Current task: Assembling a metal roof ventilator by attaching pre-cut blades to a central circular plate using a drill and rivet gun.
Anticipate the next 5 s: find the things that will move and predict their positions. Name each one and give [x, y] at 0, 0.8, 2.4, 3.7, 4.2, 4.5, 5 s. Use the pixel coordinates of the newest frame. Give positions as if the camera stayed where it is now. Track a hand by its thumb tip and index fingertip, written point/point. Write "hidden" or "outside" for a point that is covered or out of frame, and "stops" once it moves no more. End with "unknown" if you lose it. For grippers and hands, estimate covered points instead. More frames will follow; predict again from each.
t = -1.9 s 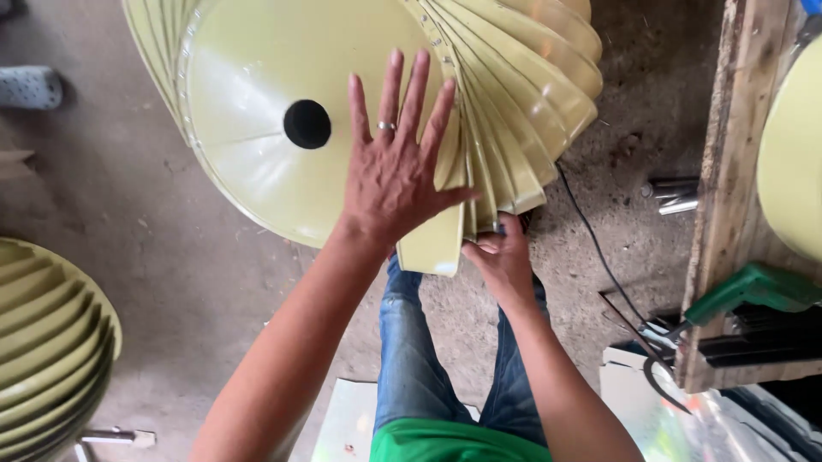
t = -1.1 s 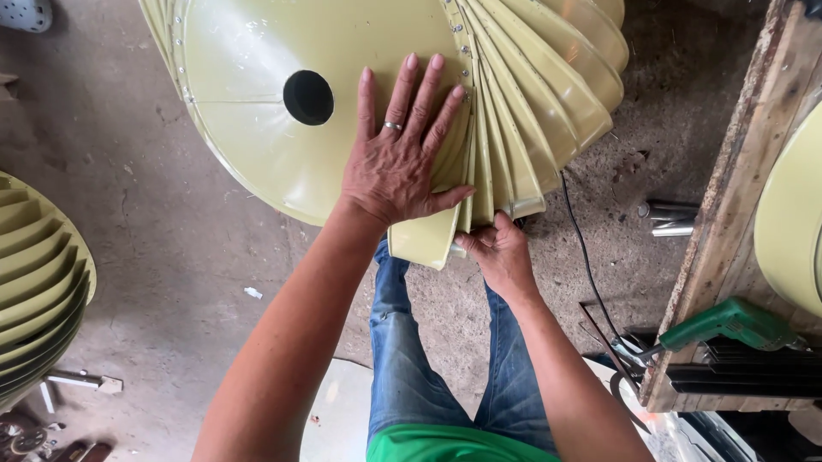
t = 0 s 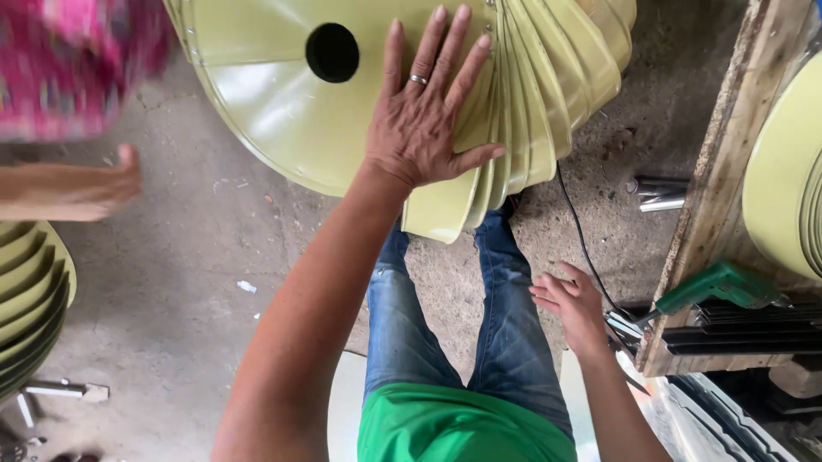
pale yellow bladed roof ventilator: [372, 45] [394, 38] [359, 43] [346, 50] stops
green corded electric drill: [717, 282] [717, 282] hidden [567, 168] [573, 156] [552, 138] [530, 148]
left hand: [504, 150]/[484, 32] [495, 94]/[499, 65] [405, 94]/[359, 55] [384, 78]/[331, 55] [389, 75]/[333, 55] [392, 73]/[330, 56] [412, 64]/[326, 54]
right hand: [549, 274]/[563, 258] [533, 247]/[537, 234] unknown

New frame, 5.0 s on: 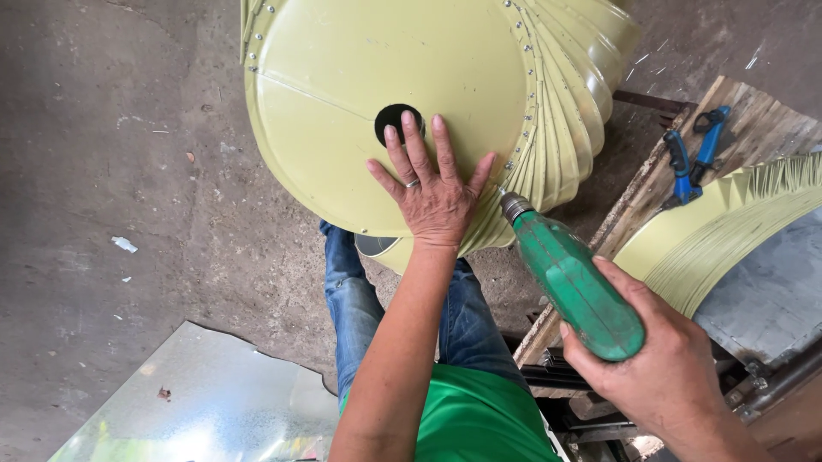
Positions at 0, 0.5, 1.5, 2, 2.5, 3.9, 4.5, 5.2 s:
green corded electric drill: [573, 280] [573, 274] [563, 262] [561, 258] [560, 257] [559, 248] [573, 251] [609, 430]
left hand: [494, 154]/[435, 118] [500, 157]/[436, 119] [500, 152]/[438, 115] [501, 154]/[439, 116] [501, 154]/[438, 117] [504, 153]/[443, 114] [506, 154]/[446, 114] [476, 170]/[412, 134]
right hand: [570, 329]/[602, 261] [568, 325]/[596, 253] [566, 324]/[592, 244] [565, 321]/[591, 242] [565, 319]/[589, 242] [564, 318]/[589, 235] [567, 311]/[598, 237] [604, 444]/[598, 412]

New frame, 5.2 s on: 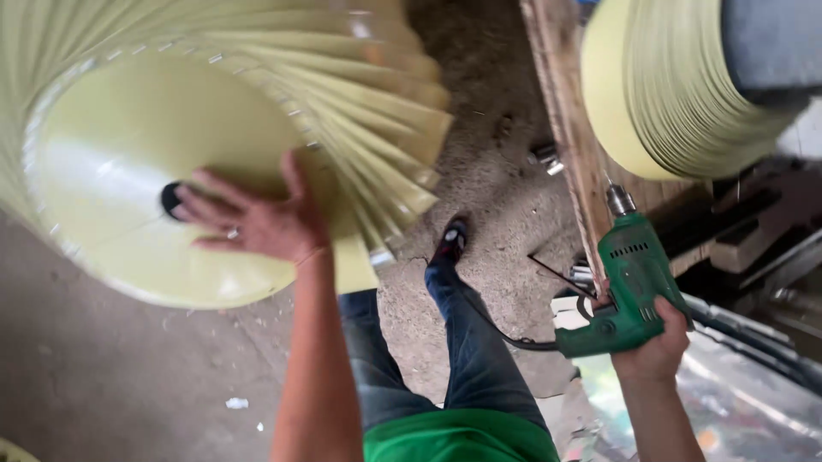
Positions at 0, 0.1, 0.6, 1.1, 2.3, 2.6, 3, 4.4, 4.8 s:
green corded electric drill: [632, 280] [653, 293] [666, 239] [661, 228] [600, 222] stops
blue hand rivet gun: hidden hidden hidden hidden outside outside [474, 158] [413, 112] [416, 91]
left hand: [289, 154]/[192, 178] [271, 164]/[173, 189] [202, 176]/[169, 227] [245, 170]/[144, 192] [277, 136]/[183, 144] [273, 124]/[181, 134] [356, 219]/[303, 193] [385, 206]/[390, 189] [402, 180]/[446, 156]
right hand: [655, 297]/[637, 266] [661, 303]/[649, 278] [616, 253]/[670, 246] [608, 245]/[662, 228] outside outside [476, 175]/[476, 164] [334, 185]/[353, 175] [311, 179]/[347, 167]

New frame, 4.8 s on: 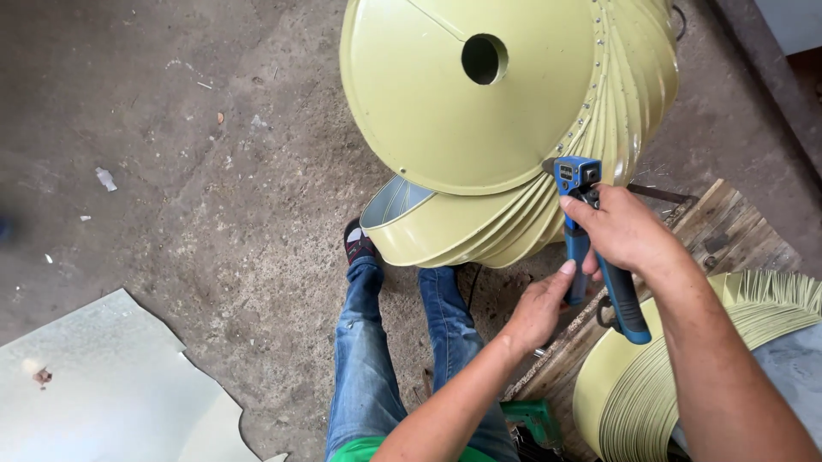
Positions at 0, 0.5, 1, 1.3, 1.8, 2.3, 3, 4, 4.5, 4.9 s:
pale yellow bladed roof ventilator: [498, 74] [498, 74] [498, 74] [498, 74] [498, 74] [498, 74] [498, 74] [498, 74] [489, 96] [489, 93]
blue hand rivet gun: [587, 231] [577, 234] [573, 224] [577, 224] [573, 224] [593, 237] [611, 345] [662, 291] hidden hidden
left hand: [566, 265]/[587, 285] [557, 257]/[572, 294] [546, 260]/[565, 277] [553, 258]/[572, 282] [524, 250]/[556, 255] [520, 255]/[538, 258] [522, 273]/[520, 264] [496, 166]/[484, 87] outside outside
right hand: [564, 199]/[578, 222] [550, 231]/[568, 228] [544, 229]/[555, 231] [573, 241]/[589, 229] [543, 245]/[549, 251] [558, 251]/[555, 262] [609, 344]/[600, 344] [588, 274]/[594, 274] [581, 193]/[592, 203] [591, 162]/[603, 186]

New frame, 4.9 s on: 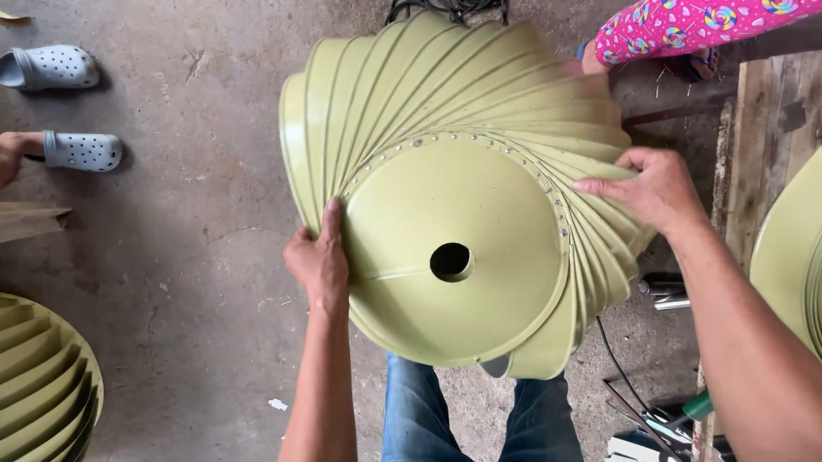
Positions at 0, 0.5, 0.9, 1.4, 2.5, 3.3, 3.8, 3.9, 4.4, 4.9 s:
pale yellow bladed roof ventilator: [456, 205] [433, 194] [457, 200] [466, 189] [427, 193] [416, 181] [416, 187] [422, 187] stops
left hand: [335, 203]/[333, 224] [315, 269]/[332, 282] [327, 283]/[343, 283] [422, 254]/[390, 249] [248, 177]/[250, 192] [235, 107]/[230, 117] [228, 136]/[217, 145] [247, 144]/[217, 143] [510, 215]/[490, 180] [495, 214]/[482, 179]
right hand: [583, 189]/[615, 186] [510, 131]/[539, 87] [527, 127]/[548, 66] [599, 223]/[614, 207] [548, 174]/[563, 141] [555, 181]/[578, 154] [540, 193]/[566, 155] [540, 194]/[566, 153] [580, 277]/[582, 270] [550, 317]/[548, 310]

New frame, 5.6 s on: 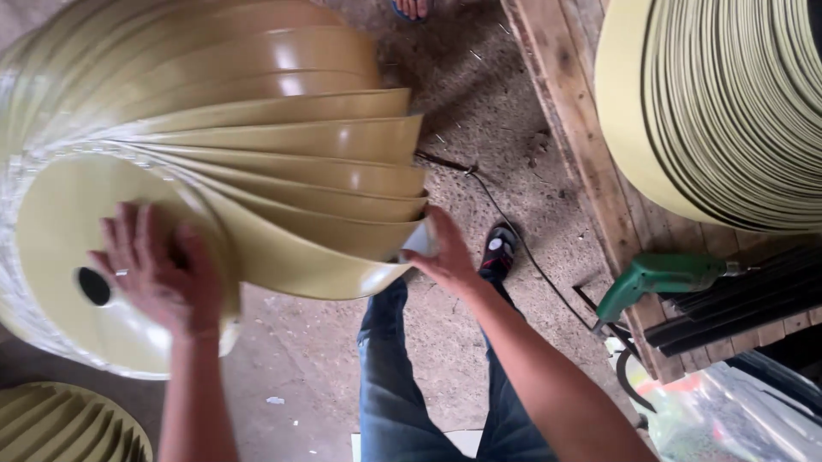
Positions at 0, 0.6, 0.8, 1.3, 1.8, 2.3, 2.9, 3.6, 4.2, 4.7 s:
pale yellow bladed roof ventilator: [167, 205] [226, 165] [224, 168] [180, 199] [141, 211] [147, 227] [167, 209] [166, 210] [136, 215] [153, 214]
left hand: [185, 230]/[149, 207] [139, 226]/[147, 219] [166, 219]/[144, 206] [207, 209]/[162, 197] [213, 218]/[161, 207] [198, 241]/[153, 231] [50, 119]/[45, 157] [71, 119]/[57, 163] [230, 220]/[181, 199] [242, 222]/[193, 205]
right hand: [407, 251]/[437, 205] [408, 281]/[423, 263] [422, 266]/[430, 236] [370, 183]/[371, 159] [299, 194]/[301, 160] [236, 170]/[230, 85] [237, 183]/[251, 104] [254, 188]/[274, 106] [259, 158]/[281, 67] [509, 205]/[522, 195]

